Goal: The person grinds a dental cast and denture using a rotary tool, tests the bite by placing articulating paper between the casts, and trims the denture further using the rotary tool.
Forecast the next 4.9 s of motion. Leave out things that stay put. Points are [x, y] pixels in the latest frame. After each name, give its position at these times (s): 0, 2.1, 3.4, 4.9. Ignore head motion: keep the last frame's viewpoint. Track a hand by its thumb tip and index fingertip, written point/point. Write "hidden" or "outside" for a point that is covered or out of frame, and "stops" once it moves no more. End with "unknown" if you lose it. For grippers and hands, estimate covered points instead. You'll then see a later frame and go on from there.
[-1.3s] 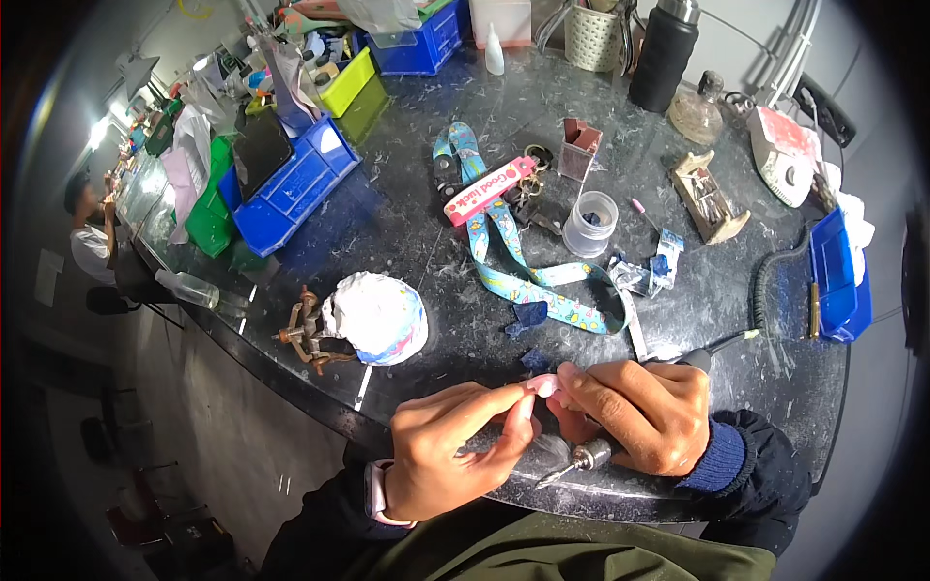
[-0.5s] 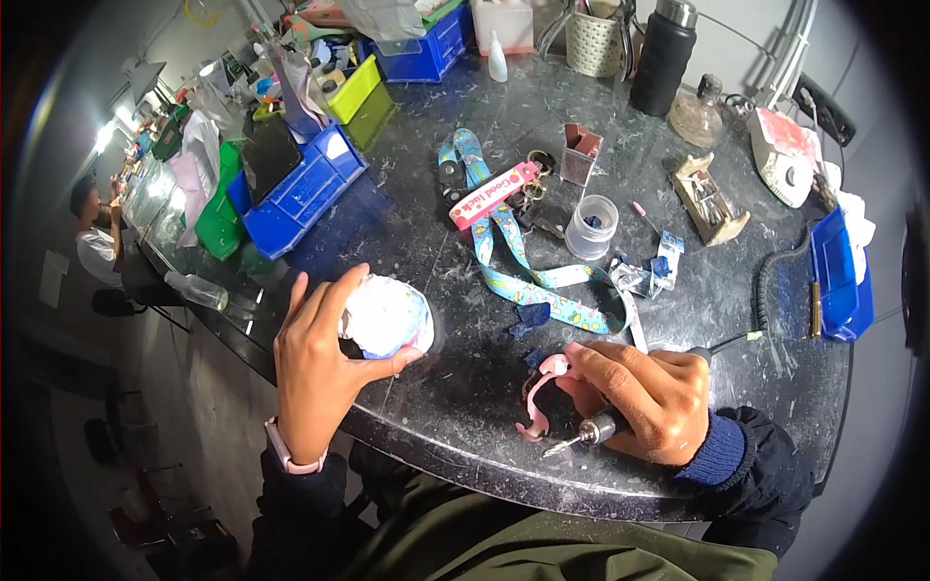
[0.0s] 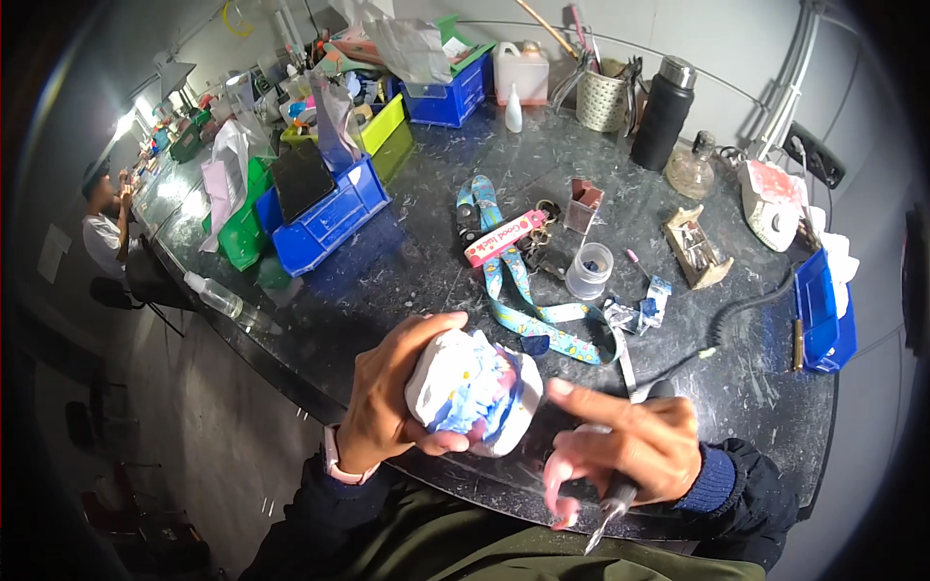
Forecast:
white and blue dental casts on a metal articulator: [472, 392] [561, 466] [548, 459] [558, 444]
pink partial denture: [564, 476] [587, 429] [551, 405] [584, 410]
corded rotary tool handpiece: [634, 462] [674, 409] [663, 392] [672, 435]
left hand: [473, 462]/[449, 312] [526, 484]/[518, 357] [501, 427]/[526, 316] [554, 510]/[560, 342]
right hand: [571, 448]/[577, 438] [597, 452]/[580, 392] [592, 429]/[569, 366] [578, 494]/[608, 357]

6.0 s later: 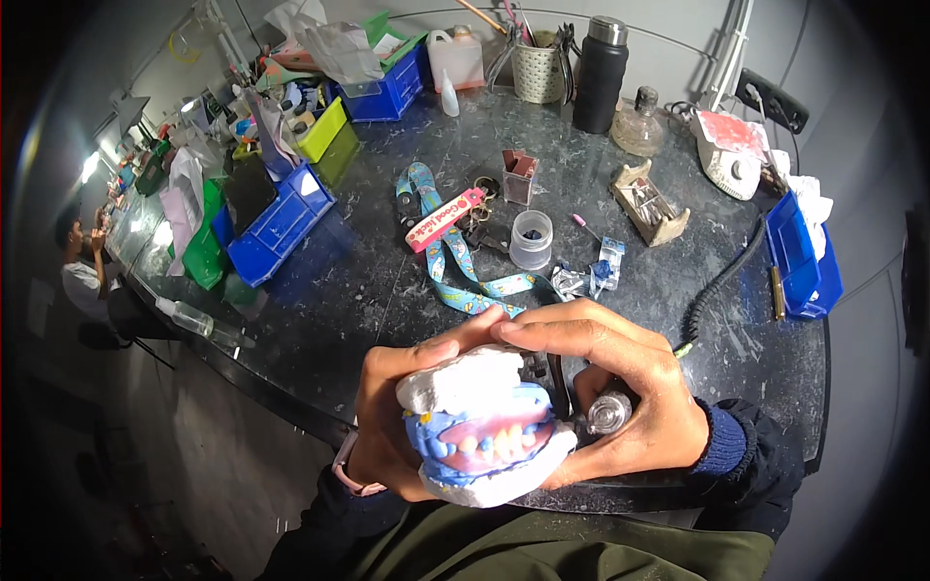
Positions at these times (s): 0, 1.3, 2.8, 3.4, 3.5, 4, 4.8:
white and blue dental casts on a metal articulator: [482, 427] [481, 421] [476, 404] [478, 403] [482, 404] [494, 399] [496, 395]
pink partial denture: [487, 433] [478, 421] [501, 382] [515, 371] [432, 415] [458, 407] [483, 401]
corded rotary tool handpiece: [609, 413] [600, 426] [594, 420] [591, 411] [599, 402] [586, 381] [582, 376]
left hand: [506, 468]/[455, 345] [490, 429]/[460, 323] [467, 431]/[452, 321] [477, 491]/[458, 323] [480, 490]/[455, 329] [501, 446]/[485, 314] [504, 437]/[483, 324]

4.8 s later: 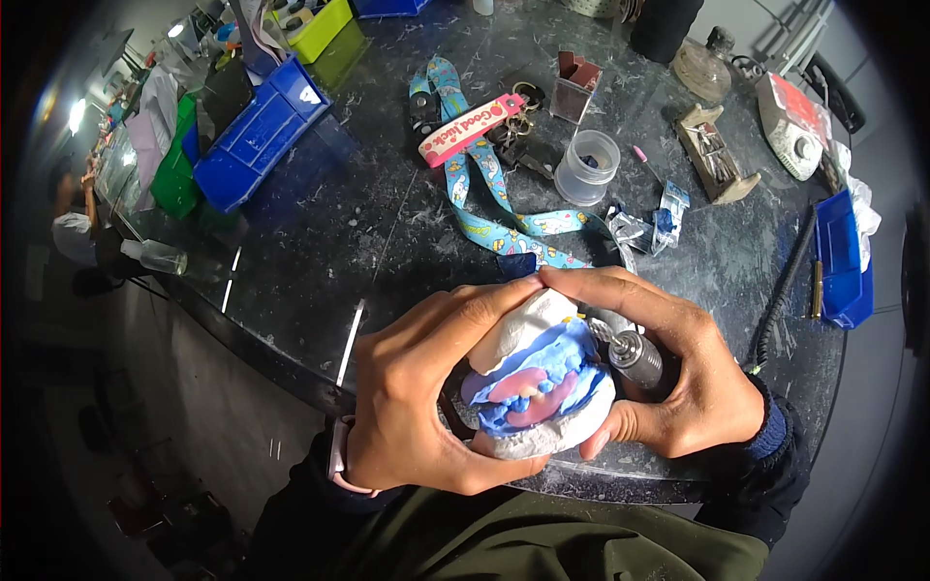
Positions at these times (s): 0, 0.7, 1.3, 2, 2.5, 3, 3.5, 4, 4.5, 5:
white and blue dental casts on a metal articulator: [535, 378] [536, 365] [467, 377] [462, 374] [408, 378] [356, 362] [344, 366] [349, 371] [424, 401] [441, 400]
pink partial denture: [517, 385] [533, 376] hidden hidden [376, 348] [268, 335] [279, 337] [281, 340] [455, 371] [456, 378]
corded rotary tool handpiece: [636, 357] [635, 341] [766, 231] [741, 154] stops
dark blue articulating paper: [517, 264] [517, 264] [517, 264] [517, 264] [517, 264] [517, 262] [521, 262] [500, 353] [482, 378] [489, 377]
left hand: [536, 426]/[525, 277] [532, 400]/[523, 262] [471, 415]/[489, 349] [489, 413]/[490, 312] [353, 494]/[322, 296] [202, 370]/[286, 277] [202, 372]/[284, 264] [202, 367]/[301, 265] [449, 493]/[425, 344] [446, 444]/[450, 358]
right hand: [577, 476]/[555, 277] [579, 431]/[551, 268] [780, 129]/[763, 138] [611, 210]/[617, 192] [495, 432]/[481, 336] [554, 273]/[541, 248] [559, 272]/[546, 254] [534, 349]/[522, 310] [511, 369]/[510, 342] [500, 370]/[502, 352]

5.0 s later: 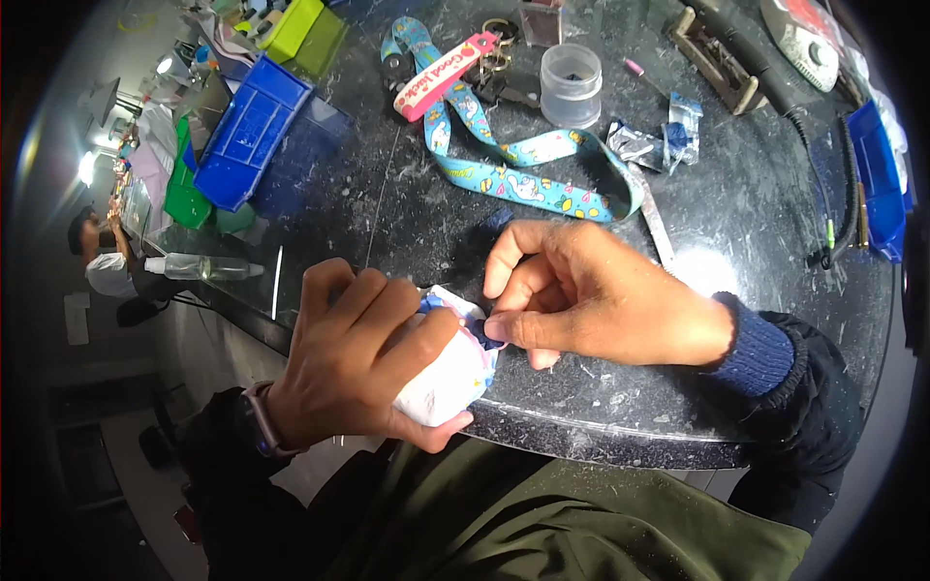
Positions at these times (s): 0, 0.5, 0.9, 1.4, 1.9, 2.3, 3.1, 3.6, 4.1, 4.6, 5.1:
white and blue dental casts on a metal articulator: [443, 363] [444, 360] [434, 371] [423, 364] [452, 363] [447, 371] [432, 372] [344, 334] [334, 340] [333, 342] [386, 352]
pink partial denture: [437, 336] [441, 343] [445, 349] [413, 345] [485, 356] [457, 363] [441, 364] [251, 318] [286, 325] [280, 327] [327, 364]
corded rotary tool handpiece: [750, 58] [750, 58] [750, 58] [750, 58] [750, 58] [750, 58] [750, 58] [750, 58] [750, 58] [726, 30] outside
dark blue articulating paper: [484, 333] [501, 353] [486, 364] [486, 329] [495, 321] [483, 320] [478, 316] [476, 229] [444, 232] [412, 236] [412, 236]
left hand: [457, 411]/[444, 317] [462, 425]/[445, 309] [452, 450]/[418, 317] [414, 469]/[370, 300] [461, 424]/[436, 309] [455, 454]/[427, 318] [438, 436]/[427, 319] [210, 350]/[280, 259] [226, 375]/[313, 269] [312, 428]/[299, 250] [421, 440]/[335, 285]
right hand: [499, 324]/[503, 303] [504, 347]/[499, 322] [511, 349]/[503, 320] [512, 322]/[503, 299] [500, 310]/[515, 294] [492, 300]/[507, 288] [488, 295]/[504, 283] [529, 226]/[550, 219] [579, 183]/[587, 170] [718, 45]/[706, 5] unknown

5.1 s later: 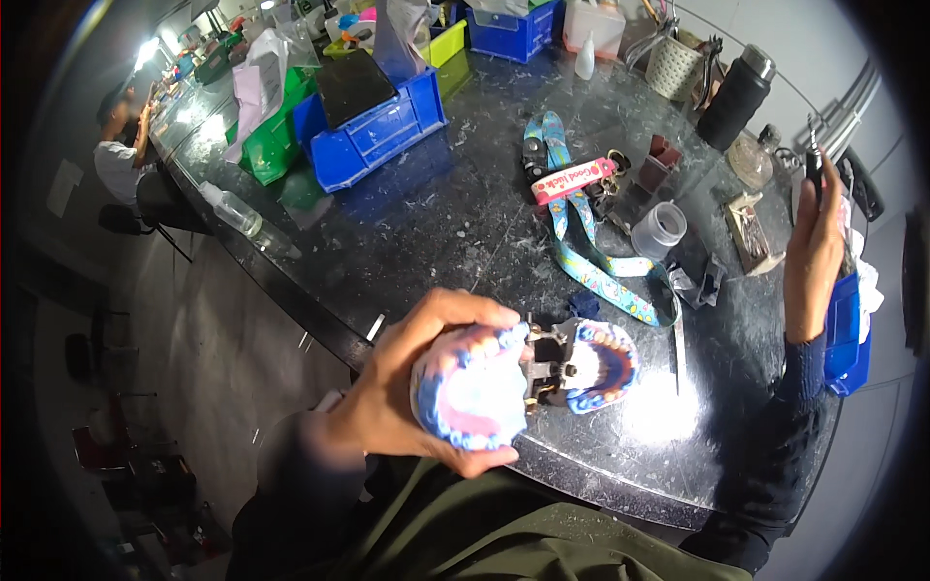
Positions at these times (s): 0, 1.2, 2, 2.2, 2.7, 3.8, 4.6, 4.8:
white and blue dental casts on a metal articulator: [520, 378] [592, 402] [593, 397] stops
pink partial denture: [453, 375] [543, 462] [546, 466] stops
corded rotary tool handpiece: [814, 196] [686, 398] [692, 403] stops
left hand: [507, 456]/[505, 315] [588, 460]/[569, 397] [596, 458]/[574, 399] [585, 453]/[583, 397] [602, 456]/[567, 408] [580, 455]/[584, 401] [587, 463]/[583, 400] [589, 457]/[585, 397]
right hand: [808, 182]/[816, 150] [571, 454]/[663, 413] [570, 459]/[670, 417] [570, 454]/[667, 416] [585, 440]/[665, 415] [575, 462]/[664, 413] stops

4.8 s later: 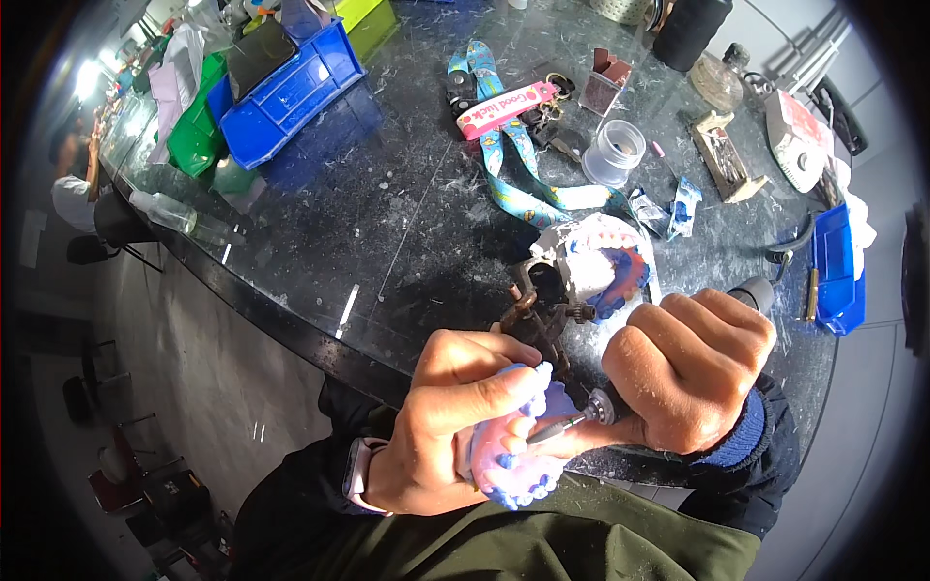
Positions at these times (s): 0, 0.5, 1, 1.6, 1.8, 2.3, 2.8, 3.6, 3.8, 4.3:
white and blue dental casts on a metal articulator: [552, 356] [510, 360] [410, 392] [524, 434] [528, 430] [536, 426] stops
pink partial denture: [503, 447] [410, 417] [317, 317] [522, 362] [522, 359] [522, 352] stops
corded rotary tool handpiece: [677, 356] [759, 294] [704, 296] [680, 365] [679, 361] [684, 357] [676, 358] [669, 358] stops
left hand: [556, 426]/[527, 363] [545, 461]/[426, 328] [245, 437]/[350, 252] [429, 469]/[528, 307] [456, 457]/[517, 315] [485, 465]/[514, 303] [486, 471]/[513, 302] [483, 483]/[511, 308] stops
right hand: [538, 434]/[647, 366] [607, 326]/[739, 287] [580, 324]/[679, 296] [541, 387]/[672, 372] [541, 373]/[671, 373] [541, 372]/[659, 360] [544, 375]/[656, 359] [536, 371]/[646, 359] stops

